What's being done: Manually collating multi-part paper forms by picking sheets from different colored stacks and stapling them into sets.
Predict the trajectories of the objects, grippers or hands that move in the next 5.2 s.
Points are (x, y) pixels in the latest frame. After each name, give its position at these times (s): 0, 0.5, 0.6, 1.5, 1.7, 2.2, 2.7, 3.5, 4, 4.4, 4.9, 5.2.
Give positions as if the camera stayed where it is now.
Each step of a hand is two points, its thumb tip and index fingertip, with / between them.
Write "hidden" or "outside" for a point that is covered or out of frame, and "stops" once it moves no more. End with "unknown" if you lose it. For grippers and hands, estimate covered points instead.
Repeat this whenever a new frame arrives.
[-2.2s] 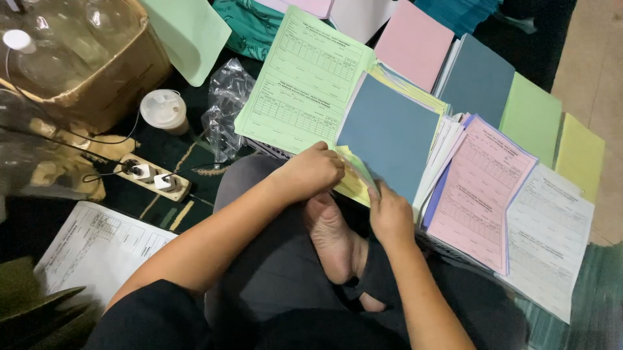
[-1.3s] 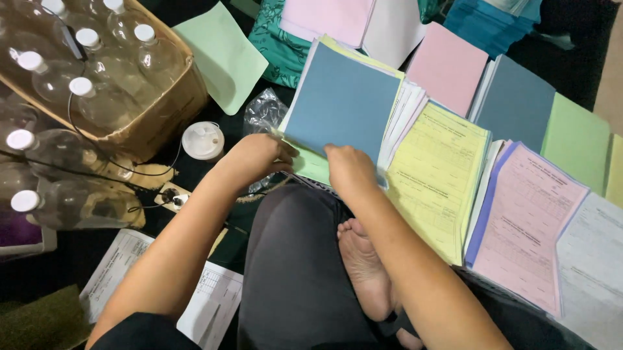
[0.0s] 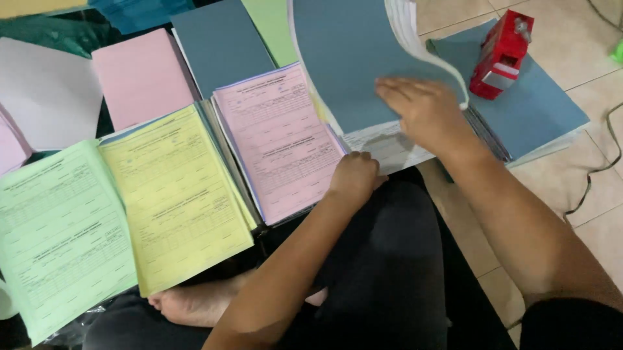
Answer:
bundle of collated forms with blue cover: (365, 58) (390, 103) (388, 102) (393, 95) (392, 98) (293, 99) (278, 134) (170, 198) (167, 211) (195, 205) (28, 242) (9, 252)
left hand: (377, 176)/(369, 172) (388, 184)/(377, 178) (389, 181)/(379, 178) (383, 159)/(389, 157) (380, 164)/(391, 144) (293, 219)/(287, 210) (288, 205)/(283, 204) (180, 282)/(177, 284) (167, 286)/(163, 288) (85, 299)/(85, 299) (70, 327)/(69, 324) (7, 332)/(7, 327)
right hand: (398, 94)/(372, 85) (411, 150)/(402, 141) (412, 151)/(400, 145) (405, 162)/(399, 149) (417, 157)/(400, 143) (328, 146)/(305, 135) (308, 198)/(306, 179) (220, 246)/(205, 239) (210, 266)/(205, 249) (228, 217)/(256, 209) (80, 275)/(80, 280) (73, 290)/(94, 275)

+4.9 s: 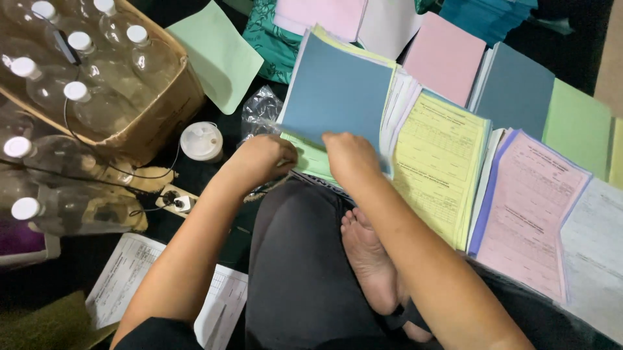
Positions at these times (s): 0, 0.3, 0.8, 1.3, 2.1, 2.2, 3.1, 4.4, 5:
bundle of collated forms with blue cover: (343, 97) (343, 96) outside outside outside outside (560, 207) (433, 160) (509, 143)
left hand: (292, 168)/(291, 164) (306, 145)/(309, 142) (537, 304)/(556, 295) (562, 318)/(554, 302) (515, 279)/(519, 261) (497, 277)/(504, 260) (507, 250)/(506, 246) (390, 221)/(384, 220) (298, 177)/(292, 156)
right hand: (338, 148)/(330, 149) (323, 151)/(331, 153) outside outside outside outside (539, 266)/(539, 264) (426, 226)/(422, 213) (554, 197)/(564, 193)

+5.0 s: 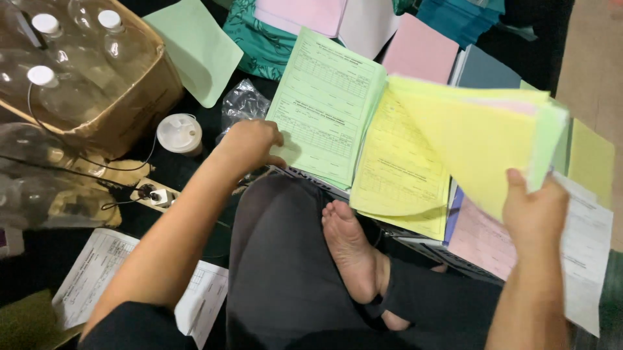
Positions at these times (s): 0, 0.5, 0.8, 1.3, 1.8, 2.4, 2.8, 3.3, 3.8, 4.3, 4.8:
bundle of collated forms with blue cover: (477, 131) (305, 85) (310, 86) (326, 83) (331, 86) (332, 94) (343, 91) (337, 98) (333, 100) (396, 74) outside
left hand: (278, 166)/(273, 146) (263, 153)/(269, 154) (261, 145)/(265, 140) (279, 134)/(271, 127) (284, 144)/(278, 130) (286, 136)/(266, 107) (324, 124)/(302, 90) (311, 120)/(304, 118) (319, 140)/(303, 131) (322, 152)/(301, 139) (605, 304)/(604, 293)
right hand: (517, 179)/(527, 176) (320, 137)/(309, 135) (315, 146)/(314, 145) (323, 145)/(334, 139) (321, 143)/(332, 142) (309, 161)/(321, 147) (337, 139)/(346, 139) (337, 135)/(345, 148) (339, 151)/(348, 165) (418, 128)/(417, 126) outside

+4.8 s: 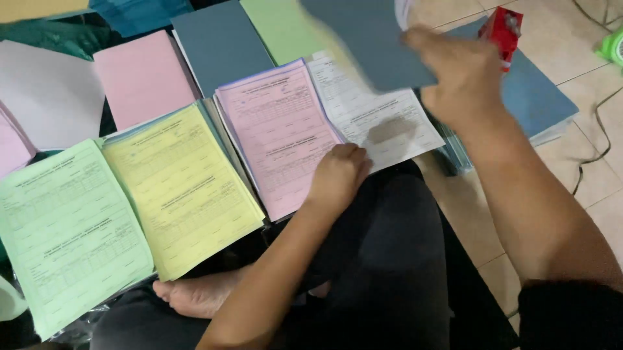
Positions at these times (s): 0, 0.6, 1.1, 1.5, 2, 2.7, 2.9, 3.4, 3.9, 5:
bundle of collated forms with blue cover: (365, 39) (377, 85) (344, 56) (283, 125) (312, 103) (328, 101) (361, 75) (150, 87) (191, 148) (174, 157)
yellow printed form sheet: (183, 190) (183, 190) (183, 190) (183, 190) (108, 263) (206, 187) (216, 181) (220, 169) (238, 193) hidden
left hand: (367, 166)/(363, 158) (388, 144)/(381, 151) (313, 202)/(309, 183) (298, 191)/(294, 189) (200, 309)/(152, 268) (213, 253)/(210, 241) (212, 253)/(213, 246) (205, 224)/(213, 217) (212, 234)/(209, 218) (174, 224)/(171, 221)
right hand: (432, 68)/(410, 36) (407, 148)/(403, 133) (405, 91)/(393, 75) (320, 186)/(318, 168) (354, 115)/(363, 109) (361, 109)/(372, 106) (402, 72)/(421, 75) (217, 149)/(206, 142) (247, 174)/(229, 171) (224, 209)/(217, 196)

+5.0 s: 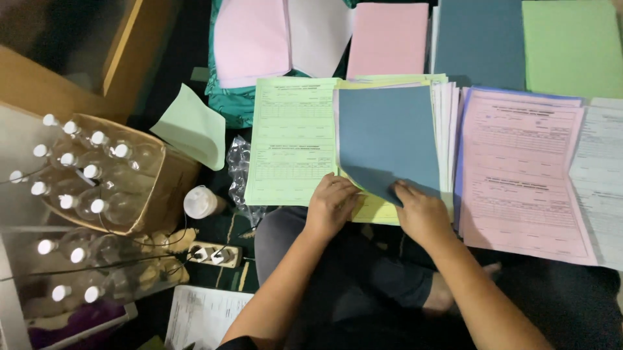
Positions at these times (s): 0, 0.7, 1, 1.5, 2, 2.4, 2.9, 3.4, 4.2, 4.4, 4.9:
bundle of collated forms with blue cover: (389, 136) (300, 134) (306, 133) (305, 136) (312, 136) (312, 136) (317, 137) (321, 145) outside outside outside
left hand: (359, 193)/(360, 190) (268, 216)/(270, 204) (271, 213)/(273, 201) (261, 206)/(268, 201) (250, 199)/(257, 200) (265, 207)/(258, 196) (268, 206)/(264, 193) (257, 195)/(247, 186) outside (610, 274)/(587, 256) outside
right hand: (395, 202)/(395, 187) (305, 190)/(300, 188) (308, 191)/(303, 185) (309, 191)/(307, 197) (313, 187)/(314, 201) (314, 190)/(315, 203) (315, 190)/(314, 203) (298, 210)/(313, 189) outside outside outside

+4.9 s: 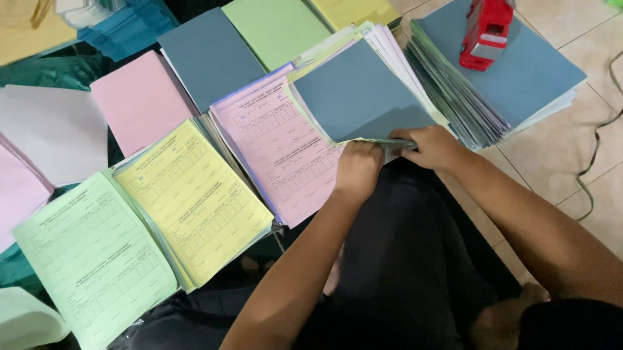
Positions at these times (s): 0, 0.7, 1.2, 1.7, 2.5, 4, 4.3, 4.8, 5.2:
bundle of collated forms with blue cover: (360, 94) (362, 105) (361, 105) (386, 97) (277, 92) (173, 203) (178, 196) (260, 79) hidden
pink printed form sheet: hidden hidden hidden hidden hidden (254, 170) (268, 167) (303, 167) (269, 211)
left hand: (383, 152)/(378, 158) (329, 218)/(299, 185) (318, 220)/(290, 191) (325, 215)/(316, 201) (307, 225)/(301, 222) (200, 263)/(195, 261) (322, 235)/(315, 230) (338, 213)/(325, 191) (180, 308)/(171, 291)
right hand: (399, 150)/(391, 133) (407, 154)/(387, 137) (408, 152)/(389, 139) (415, 137)/(430, 135) (346, 133)/(318, 123) (238, 241)/(224, 229) (227, 238)/(242, 231) (303, 61)/(315, 60) unknown

